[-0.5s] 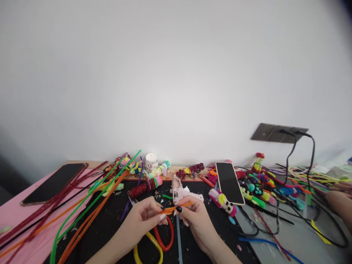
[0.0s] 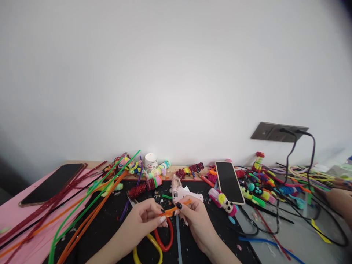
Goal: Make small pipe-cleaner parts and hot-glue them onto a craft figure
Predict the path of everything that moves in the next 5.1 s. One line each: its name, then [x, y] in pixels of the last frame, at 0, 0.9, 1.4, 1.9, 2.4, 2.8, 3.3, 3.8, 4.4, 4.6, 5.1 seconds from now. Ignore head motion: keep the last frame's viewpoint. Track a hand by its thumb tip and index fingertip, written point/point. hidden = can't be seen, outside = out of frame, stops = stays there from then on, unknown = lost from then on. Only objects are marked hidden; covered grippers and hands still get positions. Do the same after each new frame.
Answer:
short orange pipe-cleaner piece: [171, 211] [170, 209] [168, 206] [168, 205] [166, 204] [165, 204] [166, 206] [167, 209] [168, 212] stops
left hand: [165, 217]/[159, 218] [164, 216]/[158, 216] [164, 212]/[157, 213] [163, 211]/[157, 211] [162, 210]/[155, 210] [161, 209]/[156, 209] [163, 210]/[157, 212] [164, 213]/[159, 215] [165, 217]/[159, 219] stops
right hand: [177, 204]/[178, 207] [179, 201]/[178, 202] [177, 202]/[177, 203] [177, 203]/[176, 204] [175, 205]/[174, 206] [173, 210]/[171, 212] [171, 214]/[169, 216] [170, 218]/[169, 220] [171, 221]/[170, 224] [171, 220]/[170, 224] [170, 221]/[170, 227]

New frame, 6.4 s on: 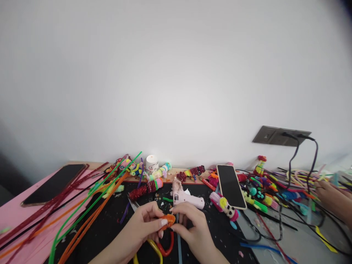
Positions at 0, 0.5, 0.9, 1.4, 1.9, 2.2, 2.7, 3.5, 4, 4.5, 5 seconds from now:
short orange pipe-cleaner piece: [170, 219] [170, 222] [171, 222] [171, 221] [172, 214] [172, 214] [171, 218] [169, 212] [171, 220] [168, 221] [167, 220]
left hand: [168, 218]/[161, 219] [167, 221]/[160, 220] [169, 222]/[161, 222] [169, 220]/[163, 222] [166, 219]/[168, 213] [164, 217]/[166, 216] [165, 221]/[167, 223] [166, 215]/[161, 214] [168, 219]/[164, 214] stops
right hand: [169, 224]/[171, 215] [167, 232]/[168, 218] [169, 228]/[168, 221] [171, 224]/[169, 222] [175, 217]/[172, 215] [175, 218]/[173, 216] [172, 220]/[172, 218] [173, 226]/[172, 205] [177, 220]/[171, 216] [175, 219]/[167, 216] [176, 216]/[169, 216]

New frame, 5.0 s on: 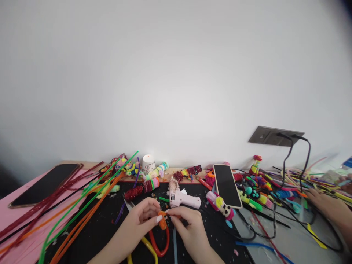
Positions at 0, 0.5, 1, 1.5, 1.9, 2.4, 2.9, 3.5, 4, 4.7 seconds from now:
short orange pipe-cleaner piece: [163, 220] [161, 219] [161, 221] [162, 221] [161, 216] [154, 203] [154, 201] [154, 201] [153, 199] [149, 196]
white hot glue gun: [177, 195] [177, 195] [177, 195] [177, 195] [177, 195] [180, 191] [180, 203] [178, 204] [178, 205] [176, 207]
left hand: [162, 216]/[160, 211] [162, 215]/[159, 213] [162, 217]/[158, 216] [162, 219]/[162, 216] [160, 215]/[158, 215] [153, 200]/[151, 200] [151, 200]/[150, 199] [153, 201]/[151, 201] [151, 198]/[148, 198] [148, 195]/[145, 194]
right hand: [172, 216]/[165, 216] [174, 214]/[167, 214] [175, 210]/[172, 211] [175, 208]/[174, 211] [183, 201]/[181, 194] [187, 203]/[184, 188] [176, 211]/[171, 199] [174, 212]/[169, 197] [174, 214]/[168, 201] [174, 217]/[168, 205]

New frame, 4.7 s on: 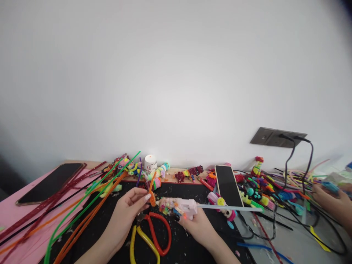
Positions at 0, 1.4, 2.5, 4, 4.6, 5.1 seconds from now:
short orange pipe-cleaner piece: [152, 195] [163, 215] [160, 211] [164, 210] [166, 209] [167, 210]
white hot glue gun: [178, 207] [181, 196] stops
left hand: [151, 195]/[148, 194] [161, 213]/[160, 215] [159, 205]/[156, 202] [161, 208]/[157, 204] [161, 209]/[160, 202] [161, 211]/[164, 204]
right hand: [176, 216]/[170, 205] [187, 208]/[184, 187] [171, 216]/[164, 219] [171, 216]/[170, 224] [174, 213]/[173, 217] [174, 212]/[174, 217]

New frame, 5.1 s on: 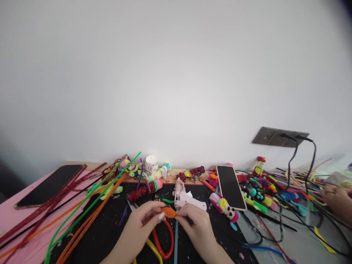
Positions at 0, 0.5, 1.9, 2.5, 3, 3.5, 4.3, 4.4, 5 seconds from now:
left hand: [163, 214]/[166, 207] [165, 215]/[167, 208] [166, 217]/[167, 216] [165, 215]/[164, 214] [166, 215]/[165, 214] [165, 213]/[163, 212] [165, 217]/[165, 217] [165, 217]/[165, 217] [166, 216]/[166, 211]
right hand: [177, 214]/[176, 220] [174, 219]/[174, 222] [174, 221]/[172, 215] [181, 215]/[173, 214] [181, 214]/[173, 214] [178, 216]/[171, 214] [176, 219]/[171, 212] [176, 219]/[170, 213] [176, 219]/[170, 216]

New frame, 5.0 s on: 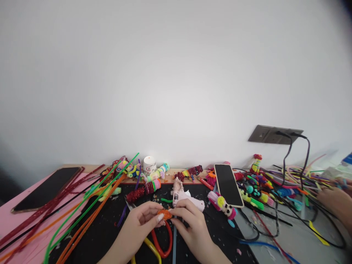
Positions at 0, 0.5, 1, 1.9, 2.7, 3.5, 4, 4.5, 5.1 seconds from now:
left hand: [164, 215]/[164, 211] [163, 216]/[164, 214] [163, 215]/[163, 213] [163, 216]/[163, 217] [163, 219]/[164, 225] [164, 219]/[166, 216] [164, 219]/[162, 220] [165, 224]/[166, 217] [163, 223]/[167, 222]
right hand: [174, 218]/[168, 215] [174, 218]/[168, 215] [175, 217]/[171, 213] [175, 218]/[171, 221] [175, 218]/[174, 226] [176, 213]/[171, 212] [175, 215]/[169, 216] [174, 215]/[168, 217] [174, 220]/[166, 215]

